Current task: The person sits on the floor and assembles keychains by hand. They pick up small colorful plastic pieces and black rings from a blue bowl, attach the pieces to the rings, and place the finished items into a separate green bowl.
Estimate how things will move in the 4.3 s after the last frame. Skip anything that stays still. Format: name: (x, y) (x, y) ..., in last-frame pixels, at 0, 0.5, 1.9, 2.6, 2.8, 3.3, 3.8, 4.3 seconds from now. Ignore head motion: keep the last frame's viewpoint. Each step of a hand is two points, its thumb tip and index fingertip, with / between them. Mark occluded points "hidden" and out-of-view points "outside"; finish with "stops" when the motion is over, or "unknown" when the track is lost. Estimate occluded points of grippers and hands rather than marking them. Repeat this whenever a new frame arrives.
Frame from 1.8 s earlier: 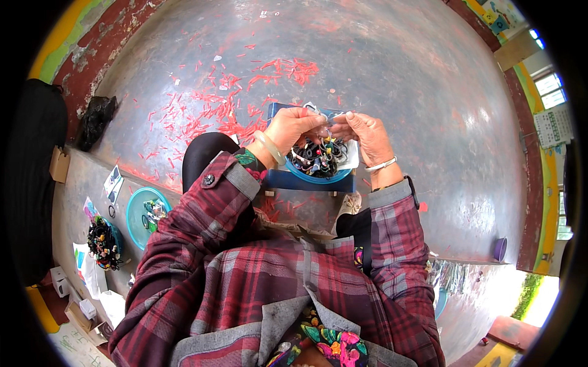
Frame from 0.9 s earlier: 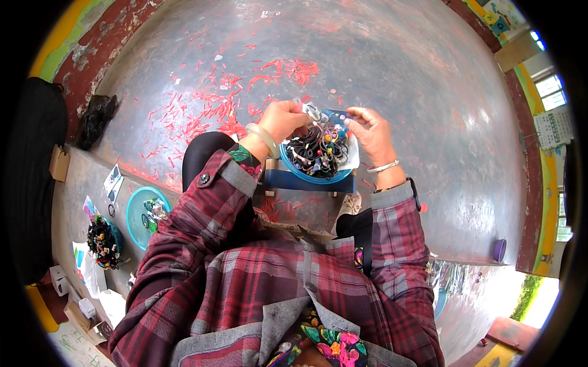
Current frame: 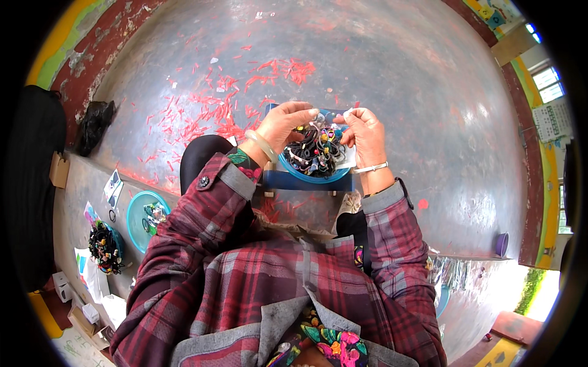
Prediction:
small clear plastic bag: (327, 119) (328, 126) (323, 117) (317, 105) (303, 84) (291, 73) stops
red peel-off strip: hidden hidden hidden (317, 96) (300, 68) (292, 59) (292, 63) (293, 64)
left hand: (311, 110)/(311, 106) (315, 114)/(328, 114) (316, 112)/(316, 101) (306, 101)/(311, 100) (289, 77)/(293, 74) (281, 68)/(283, 67) (283, 69)/(283, 71) (284, 71)/(285, 73)
right hand: (347, 114)/(345, 116) (343, 118)/(328, 123) (336, 128)/(337, 122) (338, 123)/(333, 108) (356, 111)/(353, 102) (321, 117)/(324, 113) (285, 135)/(287, 132) (315, 119)/(311, 116)

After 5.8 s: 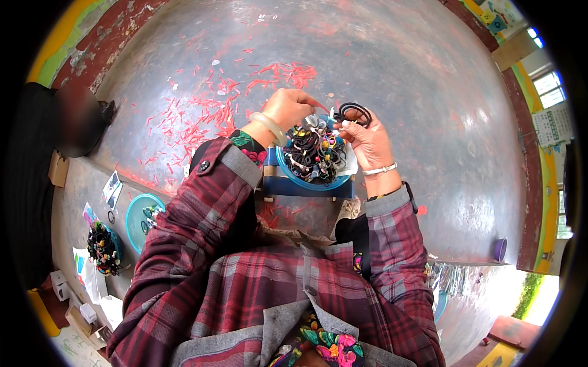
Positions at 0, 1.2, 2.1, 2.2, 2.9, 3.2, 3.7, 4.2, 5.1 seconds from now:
small clear plastic bag: (317, 112) (323, 125) (325, 133) (325, 133) (321, 123) (321, 117) (321, 122) (321, 122) (326, 126)
black hair ties with yellow star charm: (353, 116) (341, 125) (338, 130) (337, 130) (329, 119) (329, 113) (328, 119) (327, 120) (327, 127)
red peel-off strip: (319, 105) hidden hidden hidden hidden hidden hidden hidden (330, 111)
left hand: (311, 109)/(314, 106) (326, 119)/(328, 124) (328, 119)/(332, 127) (328, 119)/(332, 128) (323, 105)/(331, 112) (319, 102)/(331, 107) (322, 105)/(332, 112) (321, 104)/(328, 110) (327, 109)/(334, 114)
right hand: (347, 123)/(348, 112) (336, 132)/(337, 124) (342, 132)/(340, 114) (342, 132)/(341, 113) (342, 127)/(349, 103) (342, 128)/(346, 119) (338, 132)/(343, 125) (336, 135)/(338, 127) (343, 125)/(344, 116)

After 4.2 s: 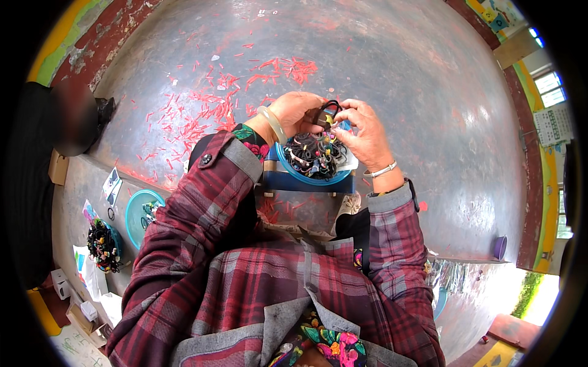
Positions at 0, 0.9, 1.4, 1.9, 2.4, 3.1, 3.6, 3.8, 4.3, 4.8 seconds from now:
small clear plastic bag: (322, 117) (327, 120) (329, 120) (327, 120) (328, 112) (332, 113) (334, 112) stops
black hair ties with yellow star charm: (328, 114) (328, 121) (327, 123) (321, 125) (323, 119) (327, 123) (328, 120) stops
left hand: (322, 98)/(329, 105) (328, 103)/(336, 108) (329, 104)/(338, 110) (329, 105)/(337, 111) (323, 96)/(334, 102) (332, 109)/(337, 112) (330, 105)/(334, 109) (328, 104)/(334, 107) stops
right hand: (337, 129)/(339, 121) (344, 119)/(345, 110) (342, 121)/(341, 112) (336, 122)/(335, 118) (338, 122)/(340, 112) (342, 119)/(344, 119) (339, 117)/(340, 114) (341, 116)/(342, 115) (344, 115)/(343, 114) (346, 112)/(344, 111)

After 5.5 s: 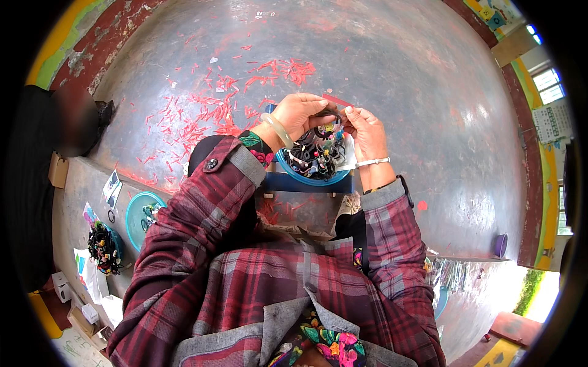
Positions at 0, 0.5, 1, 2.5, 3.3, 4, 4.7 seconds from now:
red peel-off strip: (336, 100) (337, 102) hidden hidden (338, 111) (334, 113) hidden
left hand: (324, 100)/(333, 105) (325, 104)/(334, 106) (334, 119)/(339, 118) (329, 126)/(328, 127) (330, 112)/(337, 114) (330, 119)/(332, 113) (327, 126)/(335, 117)
right hand: (350, 108)/(344, 112) (352, 109)/(355, 102) (339, 118)/(341, 112) (337, 123)/(340, 123) (343, 118)/(343, 111) (336, 121)/(340, 115) (337, 121)/(341, 122)

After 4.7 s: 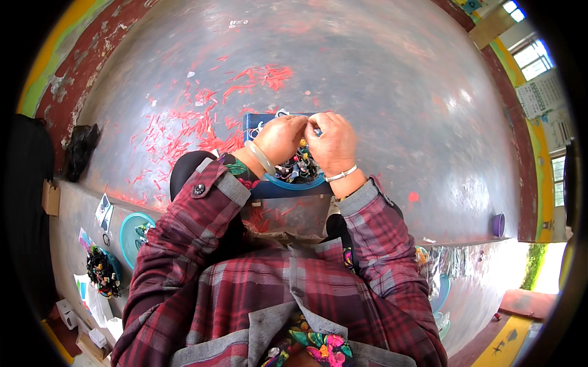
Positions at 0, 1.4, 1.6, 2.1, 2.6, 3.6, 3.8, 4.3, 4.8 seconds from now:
small clear plastic bag: hidden (290, 116) (292, 116) (294, 118) (292, 119) (299, 119) (301, 122) (307, 126) (306, 127)
black hair ties with yellow star charm: hidden (289, 116) (291, 116) (293, 118) (291, 120) (296, 118) (298, 121) (304, 126) (304, 128)
red peel-off strip: hidden hidden (380, 140) (395, 123) (385, 109) hidden hidden hidden hidden
left hand: (302, 130)/(309, 120) (284, 102)/(294, 102) (286, 102)/(295, 104) (288, 105)/(297, 107) (287, 107)/(296, 108) (285, 101)/(296, 100) (288, 103)/(299, 101) (300, 110)/(305, 111) (300, 114)/(305, 115)
right hand: (311, 124)/(314, 124) (383, 131)/(386, 133) (382, 130)/(384, 128) (386, 124)/(391, 121) (385, 118)/(382, 111) (323, 117)/(319, 110) (313, 118)/(311, 114) (318, 116)/(317, 116) (315, 119)/(312, 116)

